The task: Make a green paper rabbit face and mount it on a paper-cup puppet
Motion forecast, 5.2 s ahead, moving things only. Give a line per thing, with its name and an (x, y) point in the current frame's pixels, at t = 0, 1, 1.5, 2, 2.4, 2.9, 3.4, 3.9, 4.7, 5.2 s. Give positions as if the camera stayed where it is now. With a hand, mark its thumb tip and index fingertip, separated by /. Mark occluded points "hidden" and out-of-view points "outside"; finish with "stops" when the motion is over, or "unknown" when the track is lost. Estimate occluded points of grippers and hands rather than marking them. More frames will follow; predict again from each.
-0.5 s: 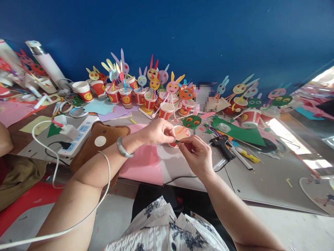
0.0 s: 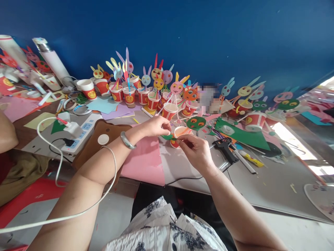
left hand: (169, 133)/(170, 132) (168, 137)/(173, 136) (174, 139)/(173, 136) (174, 134)/(173, 134) (176, 135)/(170, 136) (174, 134)/(167, 135) (172, 134)/(170, 136) (178, 136)/(167, 137) (175, 132)/(168, 136) (178, 142)/(175, 138)

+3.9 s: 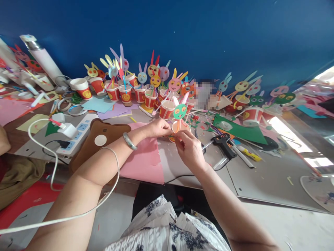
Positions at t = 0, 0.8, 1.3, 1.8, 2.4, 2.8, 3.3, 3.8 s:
left hand: (176, 134)/(165, 135) (173, 130)/(166, 134) (176, 140)/(173, 136) (175, 136)/(172, 137) stops
right hand: (177, 137)/(172, 138) (176, 136)/(172, 137) (177, 136)/(174, 138) (176, 137)/(175, 141) (179, 136)/(178, 138) stops

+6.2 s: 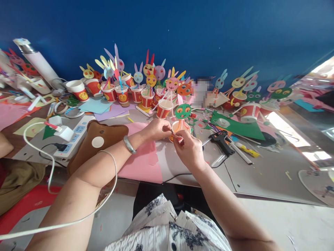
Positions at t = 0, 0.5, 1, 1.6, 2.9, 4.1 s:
paper-cup puppet with green rabbit face: (181, 126) (182, 128) (182, 126) (183, 132) (187, 141) (187, 141)
left hand: (171, 133)/(170, 134) (173, 136)/(172, 132) (179, 143)/(182, 123) (182, 146)/(184, 129) (185, 154)/(185, 138) (186, 153)/(186, 138)
right hand: (175, 137)/(175, 137) (183, 139)/(181, 137) (182, 136)/(180, 138) (209, 128)/(220, 118) (187, 138)/(182, 124) (186, 138)/(182, 130)

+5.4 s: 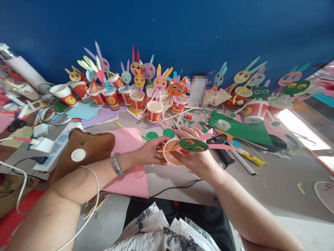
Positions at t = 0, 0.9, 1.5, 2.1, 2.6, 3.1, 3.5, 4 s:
right hand: (173, 146)/(168, 140) (173, 145)/(170, 142) (174, 145)/(172, 142) (178, 140)/(178, 143) (178, 146)/(177, 150) (179, 149)/(173, 148) (178, 150)/(172, 150) (176, 149)/(172, 149)

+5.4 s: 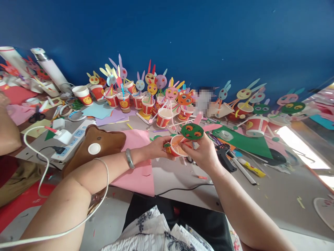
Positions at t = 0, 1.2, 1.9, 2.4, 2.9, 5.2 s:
paper-cup puppet with green rabbit face: (180, 144) (172, 128) (171, 128) (169, 125) (169, 127) hidden
left hand: (177, 161)/(180, 145) (175, 145)/(176, 131) (176, 143)/(176, 129) (173, 140)/(171, 129) (175, 140)/(170, 129) unknown
right hand: (181, 142)/(185, 139) (189, 134)/(191, 127) (190, 138)/(193, 142) (180, 144)/(184, 147) (180, 147)/(182, 150) unknown

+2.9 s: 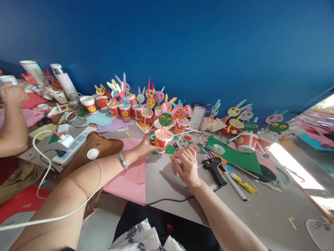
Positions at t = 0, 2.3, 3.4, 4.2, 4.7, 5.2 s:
paper-cup puppet with green rabbit face: (163, 137) hidden (142, 115) stops

